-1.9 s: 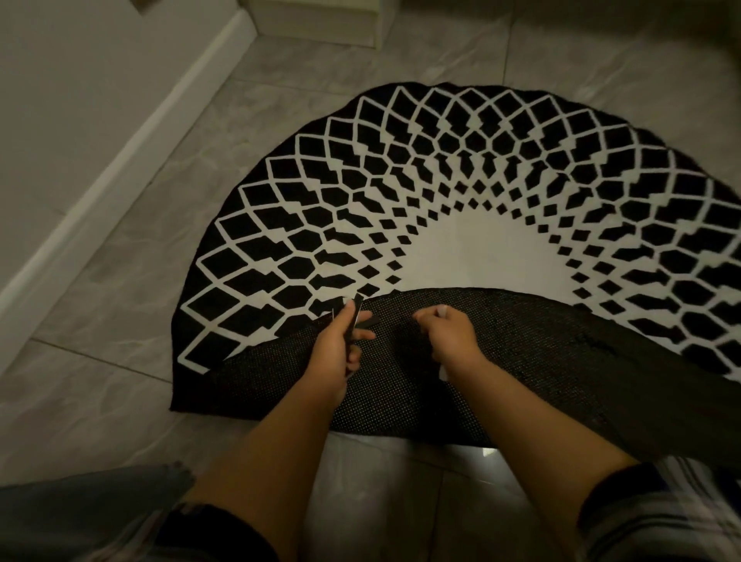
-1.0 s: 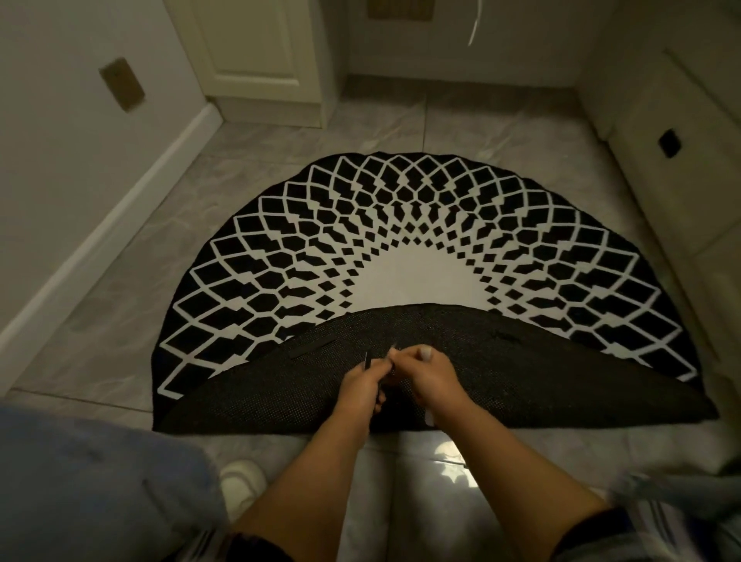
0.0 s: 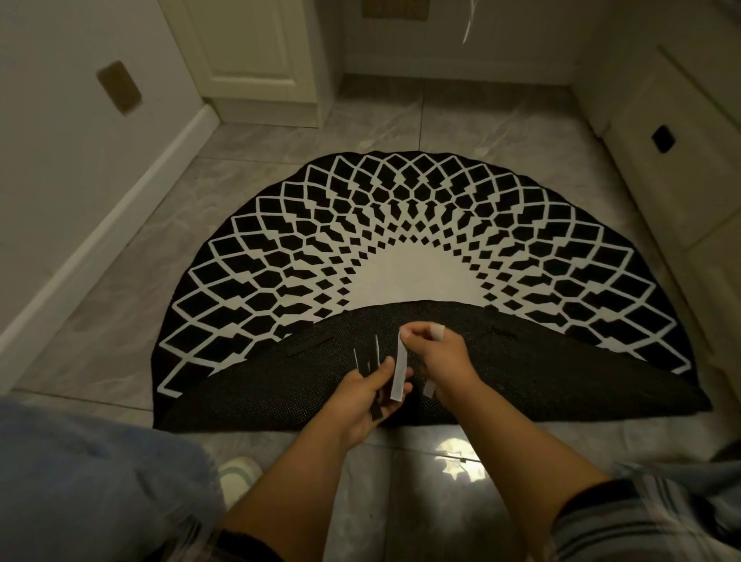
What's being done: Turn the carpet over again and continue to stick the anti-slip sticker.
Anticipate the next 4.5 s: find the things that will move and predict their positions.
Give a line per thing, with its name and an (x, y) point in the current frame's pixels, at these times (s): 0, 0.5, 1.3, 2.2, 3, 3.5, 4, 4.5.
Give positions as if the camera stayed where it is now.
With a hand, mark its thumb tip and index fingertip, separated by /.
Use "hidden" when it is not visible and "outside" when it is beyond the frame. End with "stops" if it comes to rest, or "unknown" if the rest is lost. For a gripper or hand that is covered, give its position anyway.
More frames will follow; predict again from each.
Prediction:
black anti-slip sticker strip: (401, 367) (399, 364) (385, 360) (372, 374) (361, 372) (358, 376) (386, 371) (389, 375)
black anti-slip sticker strip: (375, 353) (374, 357) (360, 353) (343, 357) (331, 360) (325, 355) (373, 363) hidden
black anti-slip sticker strip: (359, 363) (360, 364) (351, 363) (337, 365) (324, 371) (317, 369) (360, 366) (347, 361)
bunch of white backing papers: (437, 334) (440, 338) (430, 347) (429, 351) (438, 343) (454, 342) (422, 341) (434, 344)
left hand: (393, 360)/(406, 365) (399, 376)/(394, 375) (382, 358)/(386, 357) (369, 349)/(374, 346) (358, 344)/(358, 342) (358, 346)/(357, 343) (394, 381)/(386, 366) (366, 358)/(373, 360)
right hand: (404, 333)/(399, 330) (408, 340)/(405, 343) (396, 354)/(392, 353) (389, 344)/(393, 352) (417, 341)/(411, 338) (422, 326)/(428, 336) (393, 356)/(397, 364) (411, 352)/(415, 361)

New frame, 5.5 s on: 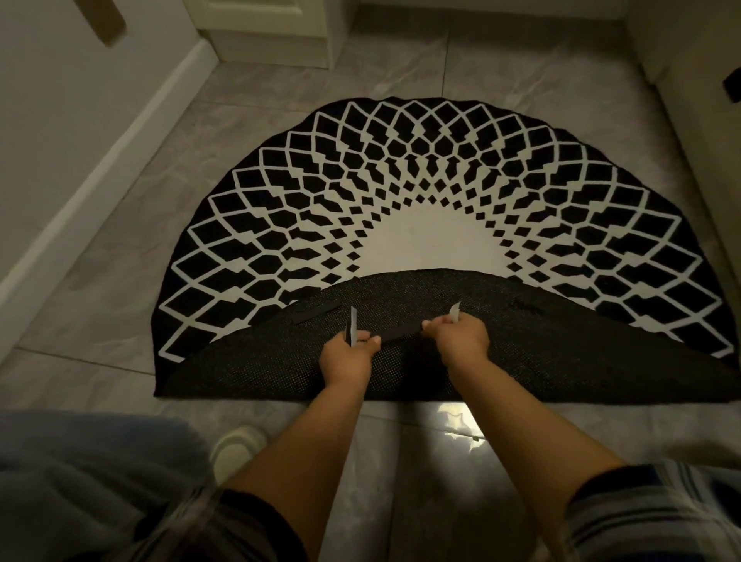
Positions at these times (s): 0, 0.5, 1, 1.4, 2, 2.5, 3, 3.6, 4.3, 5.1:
black anti-slip sticker strip: (401, 340) (396, 313) (389, 292) (390, 293) (390, 284) (389, 292) stops
black anti-slip sticker strip: hidden hidden hidden hidden hidden (392, 300) (394, 345) (393, 397) stops
black anti-slip sticker strip: (351, 328) (355, 292) (353, 282) (358, 281) (365, 281) (375, 302) (368, 340) (368, 374) (375, 373) (375, 375)
bunch of white backing papers: (455, 313) (442, 288) (427, 275) (427, 277) (425, 271) (424, 279) (435, 308) (447, 350) (448, 351) (437, 350)
left hand: (377, 337)/(369, 334) (375, 302)/(371, 303) (367, 288)/(362, 291) (371, 289)/(363, 293) (377, 275)/(370, 289) (388, 308)/(394, 316) (391, 344)/(393, 342) (396, 386)/(397, 375) (401, 390)/(401, 377) (395, 388)/(401, 375)
right hand: (423, 321)/(429, 325) (420, 297)/(422, 306) (412, 283)/(413, 292) (414, 282)/(414, 289) (404, 270)/(403, 282) (398, 283)/(399, 293) (404, 318)/(402, 325) (411, 367)/(404, 358) (412, 371)/(407, 364) (409, 368)/(404, 368)

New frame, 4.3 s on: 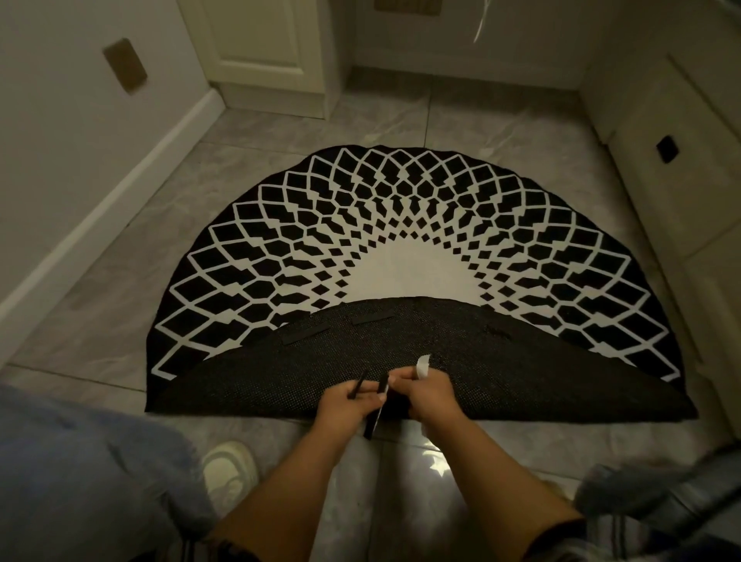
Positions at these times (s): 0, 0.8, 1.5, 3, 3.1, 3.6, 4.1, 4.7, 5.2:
bunch of white backing papers: (423, 366) (414, 365) (405, 371) (406, 372) (404, 373) (401, 371) (402, 371) (409, 368) (403, 375)
left hand: (381, 401)/(381, 390) (376, 400)/(381, 388) (374, 398)/(381, 392) (372, 392)/(387, 397) (371, 388)/(382, 395) (367, 392)/(376, 391) (370, 390)/(383, 391) (384, 398)/(386, 399) (375, 396)/(382, 398)
right hand: (391, 384)/(387, 378) (389, 382)/(384, 381) (381, 381)/(383, 391) (391, 383)/(391, 390) (380, 386)/(387, 393) (385, 389)/(392, 396) (391, 389)/(394, 395) (388, 379)/(394, 389) (389, 395)/(395, 398)

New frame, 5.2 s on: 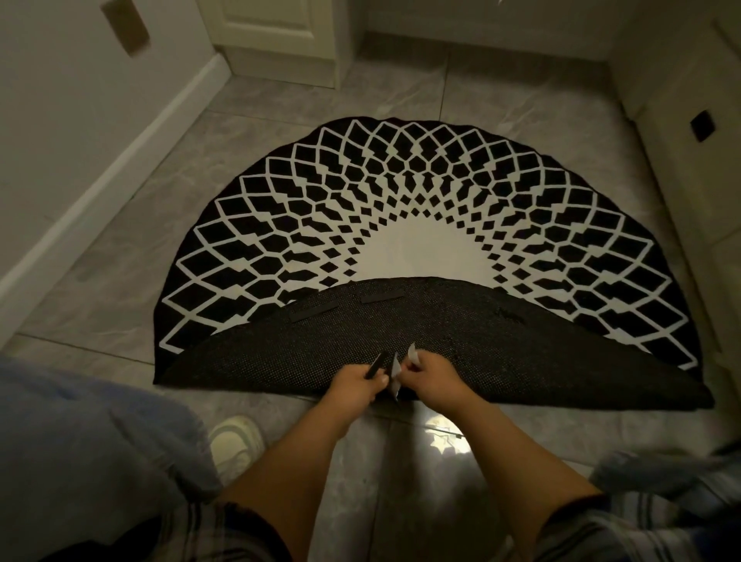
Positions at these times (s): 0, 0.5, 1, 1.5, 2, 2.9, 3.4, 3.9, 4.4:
black anti-slip sticker strip: (393, 378) (395, 372) (391, 373) (388, 368) (374, 378) (394, 380) (391, 385) (387, 363) (401, 356)
black anti-slip sticker strip: (375, 366) (378, 365) (373, 356) (366, 351) (364, 357) (379, 355) (379, 362) (374, 349) (367, 353)
bunch of white backing papers: (413, 356) (413, 353) (413, 362) (416, 348) (427, 341) (456, 336) (471, 332) (445, 347) (441, 333)
left hand: (384, 376)/(391, 378) (387, 373)/(391, 385) (384, 365)/(392, 359) (372, 356)/(385, 361) (375, 366)/(386, 371) (392, 368)/(404, 373) (388, 373)/(396, 377) (383, 353)/(390, 358) (390, 354)/(393, 363)
right hand: (399, 375)/(406, 378) (401, 371)/(410, 368) (394, 380)/(400, 385) (398, 369)/(402, 377) (405, 352)/(404, 358) (449, 344)/(444, 351) (461, 340)/(458, 335) (431, 363)/(429, 358) (410, 332)/(410, 358)

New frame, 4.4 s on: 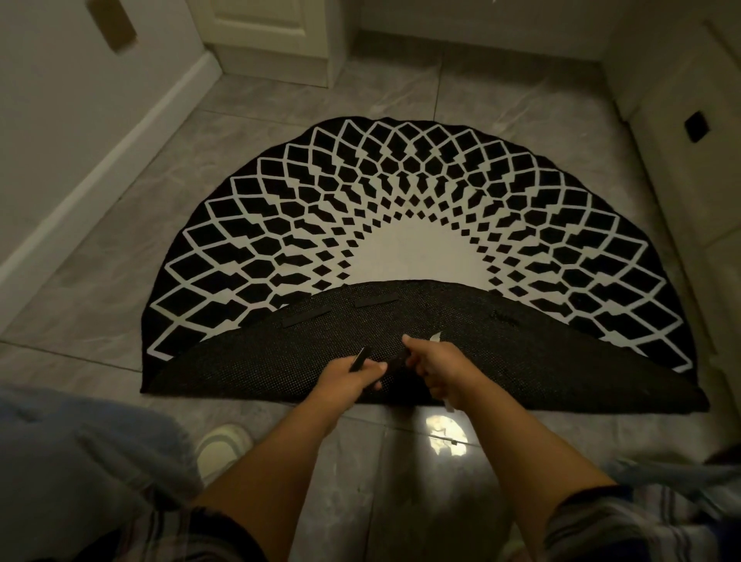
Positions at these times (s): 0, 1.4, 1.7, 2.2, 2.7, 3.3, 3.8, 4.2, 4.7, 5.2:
black anti-slip sticker strip: (395, 363) (402, 355) (416, 328) (437, 300) stops
black anti-slip sticker strip: (360, 360) (357, 337) (373, 301) (404, 278) (406, 275) (408, 284) (413, 284) (409, 299) (404, 323) (391, 362)
bunch of white backing papers: (435, 340) (455, 333) (465, 307) (484, 293) (480, 287) (473, 291) (474, 287) (467, 285) (436, 306) (434, 320)
left hand: (384, 362)/(387, 371) (375, 342)/(373, 348) (391, 310)/(388, 311) (418, 289)/(415, 290) (418, 285)/(414, 287) (415, 295)/(409, 299) (417, 289)/(410, 297) (411, 284)/(422, 303) (402, 326)/(409, 331) (396, 338)/(415, 352)
right hand: (404, 338)/(404, 364) (429, 342)/(429, 346) (440, 315)/(446, 320) (457, 299)/(463, 304) (456, 292)/(458, 296) (457, 297)/(461, 299) (461, 289)/(467, 296) (446, 287)/(447, 294) (409, 315)/(413, 323) (411, 329)/(408, 321)

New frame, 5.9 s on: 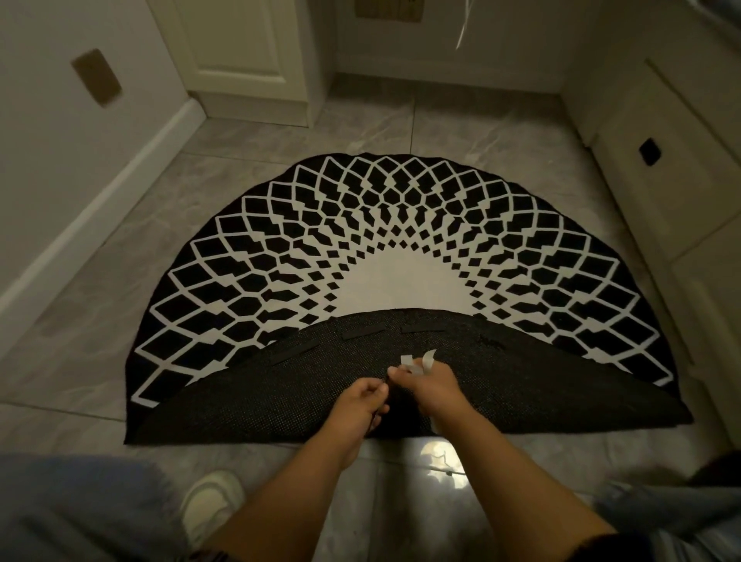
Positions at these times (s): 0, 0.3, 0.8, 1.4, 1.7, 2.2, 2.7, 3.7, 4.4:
black anti-slip sticker strip: (381, 397) (383, 402) (384, 405) (383, 403) (383, 400) (385, 395) (366, 377) (394, 374) (396, 384)
bunch of white backing papers: (418, 363) (418, 363) (421, 364) (421, 361) (415, 360) (415, 360) (420, 352) (429, 352) (427, 362)
left hand: (385, 387)/(393, 386) (388, 390)/(396, 390) (389, 389)/(398, 390) (386, 384)/(396, 383) (383, 381)/(396, 380) (378, 376)/(392, 374) (356, 369)/(365, 366) (385, 381)/(387, 370) (384, 383)/(390, 370)
right hand: (389, 369)/(394, 374) (391, 378)/(394, 375) (391, 376)/(396, 376) (393, 372)/(396, 370) (390, 371)/(388, 369) (395, 370)/(389, 365) (401, 352)/(402, 357) (401, 355)/(418, 367) (403, 375)/(412, 378)

